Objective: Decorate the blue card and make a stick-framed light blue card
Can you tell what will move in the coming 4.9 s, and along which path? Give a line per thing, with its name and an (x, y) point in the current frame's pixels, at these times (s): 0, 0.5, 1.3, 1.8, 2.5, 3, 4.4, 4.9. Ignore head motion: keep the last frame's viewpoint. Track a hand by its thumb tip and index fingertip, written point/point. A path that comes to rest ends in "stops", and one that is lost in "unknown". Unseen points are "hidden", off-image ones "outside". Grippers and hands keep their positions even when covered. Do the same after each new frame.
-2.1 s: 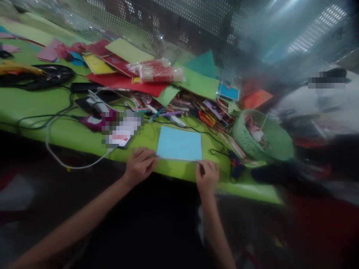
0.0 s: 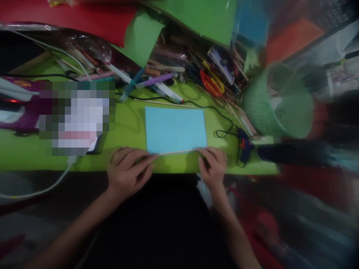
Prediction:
left hand: (151, 162)/(159, 156) (149, 162)/(157, 155) (138, 163)/(144, 155) (140, 163)/(148, 154) (141, 162)/(150, 151) (140, 164)/(147, 152) (141, 160)/(146, 146) (142, 160)/(148, 146)
right hand: (202, 157)/(198, 149) (202, 156)/(198, 148) (171, 165)/(162, 151) (173, 164)/(165, 152) (202, 158)/(197, 149) (197, 159)/(193, 149) (209, 158)/(205, 150) (208, 158)/(204, 151)

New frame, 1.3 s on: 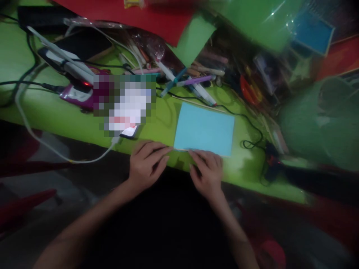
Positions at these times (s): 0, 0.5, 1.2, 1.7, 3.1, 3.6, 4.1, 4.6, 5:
light blue card: (204, 130) (204, 130) (204, 130) (204, 130) (204, 130) (204, 130) (210, 133) (211, 142) (203, 144)
left hand: (165, 155)/(172, 149) (166, 155)/(175, 148) (166, 155)/(178, 146) (166, 156)/(175, 147) (167, 153)/(177, 141) (168, 153)/(177, 141) (169, 154)/(175, 140) (186, 147)/(195, 130) (190, 140)/(196, 123)
right hand: (193, 164)/(189, 149) (196, 164)/(192, 150) (224, 165)/(222, 155) (220, 165)/(219, 154) (232, 166)/(230, 157) (231, 166)/(228, 158) (213, 174)/(208, 170) (220, 162)/(221, 148) (211, 165)/(208, 153)

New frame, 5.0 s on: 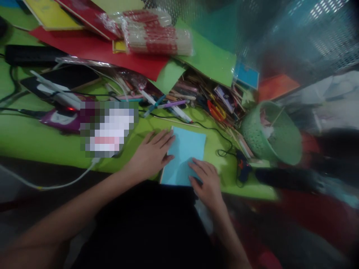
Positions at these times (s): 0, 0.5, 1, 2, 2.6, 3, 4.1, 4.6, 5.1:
thin wooden stick: (177, 122) (175, 122) (177, 122) (185, 125) (185, 128) (185, 128) (186, 128) (187, 127) (205, 132)
left hand: (172, 154)/(177, 139) (173, 148)/(178, 135) (170, 147)/(175, 134) (168, 146)/(173, 132) (167, 143)/(169, 131) (169, 140)/(171, 127) (171, 141)/(173, 129) (169, 141)/(173, 129) (200, 131)/(200, 130)
right hand: (192, 174)/(189, 164) (193, 129)/(190, 125) (198, 125)/(195, 126) (208, 130)/(203, 130) (207, 133)/(202, 134) (206, 134)/(200, 134) stops

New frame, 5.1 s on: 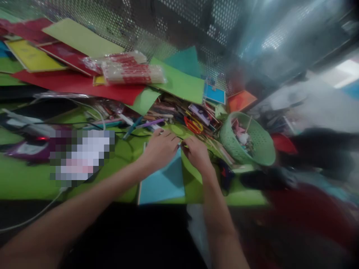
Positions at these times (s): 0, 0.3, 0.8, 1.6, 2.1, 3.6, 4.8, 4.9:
thin wooden stick: (179, 146) (181, 146) (175, 138) (164, 125) (161, 123) (165, 124) stops
yellow-handled cutters: hidden hidden hidden (191, 127) (189, 122) (186, 119) (176, 129) (176, 129)
left hand: (176, 145)/(178, 144) (177, 144)/(177, 146) (169, 138)/(170, 142) (164, 126)/(164, 129) (161, 122)/(161, 126) (169, 127)/(166, 129) (166, 127)/(166, 130) (166, 127)/(166, 130)
right hand: (183, 146)/(181, 147) (184, 146)/(182, 146) (195, 137)/(191, 137) (192, 132)/(190, 125) (193, 129)/(190, 123) (182, 129)/(184, 125) (170, 139)/(170, 130) (170, 139)/(170, 131)

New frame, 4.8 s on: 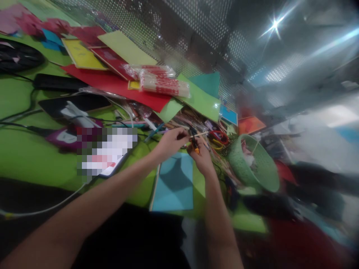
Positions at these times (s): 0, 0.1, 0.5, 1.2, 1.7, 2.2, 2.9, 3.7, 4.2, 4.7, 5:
thin wooden stick: (189, 137) (189, 137) (189, 138) (188, 138) (184, 138) (182, 133) (186, 143) (177, 148) (176, 149) (184, 149) (180, 153)
yellow-handled cutters: (194, 140) (194, 141) (193, 141) (195, 140) (195, 139) (200, 130) (194, 134) stops
left hand: (189, 138)/(188, 140) (188, 138)/(188, 140) (188, 139)/(188, 142) (189, 139)/(183, 142) (189, 138)/(183, 142) (180, 134)/(184, 134) (181, 144)/(189, 136) (170, 140)/(170, 142) (166, 145)/(168, 146) (165, 148)/(167, 149) (165, 148)/(166, 149)
right hand: (188, 149)/(189, 141) (188, 149)/(189, 141) (189, 149)/(188, 143) (189, 147)/(190, 144) (190, 147)/(191, 147) (197, 133)/(204, 127) (192, 144)/(189, 141) (190, 154)/(187, 156) (186, 153)/(184, 155) (198, 151)/(196, 150) (194, 155)/(191, 155)

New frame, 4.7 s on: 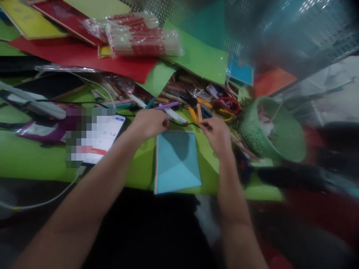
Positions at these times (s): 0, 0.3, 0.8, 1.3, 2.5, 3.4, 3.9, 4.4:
thin wooden stick: (184, 126) (180, 131) (179, 131) (183, 127) (177, 164) (173, 165) stops
dark blue hot glue gun: (245, 167) (245, 167) (245, 167) (245, 167) (261, 168) (188, 137) (182, 135) (182, 135)
left hand: (162, 128)/(165, 128) (162, 128)/(163, 128) (162, 128)/(164, 128) (164, 124)/(165, 126) (161, 161)/(162, 162) stops
right hand: (201, 125)/(198, 125) (196, 131)/(193, 132) (194, 130)/(191, 133) (201, 127)/(197, 123) (248, 180)/(257, 173) (184, 141)/(183, 143) (176, 140)/(181, 147) (176, 140)/(181, 148)

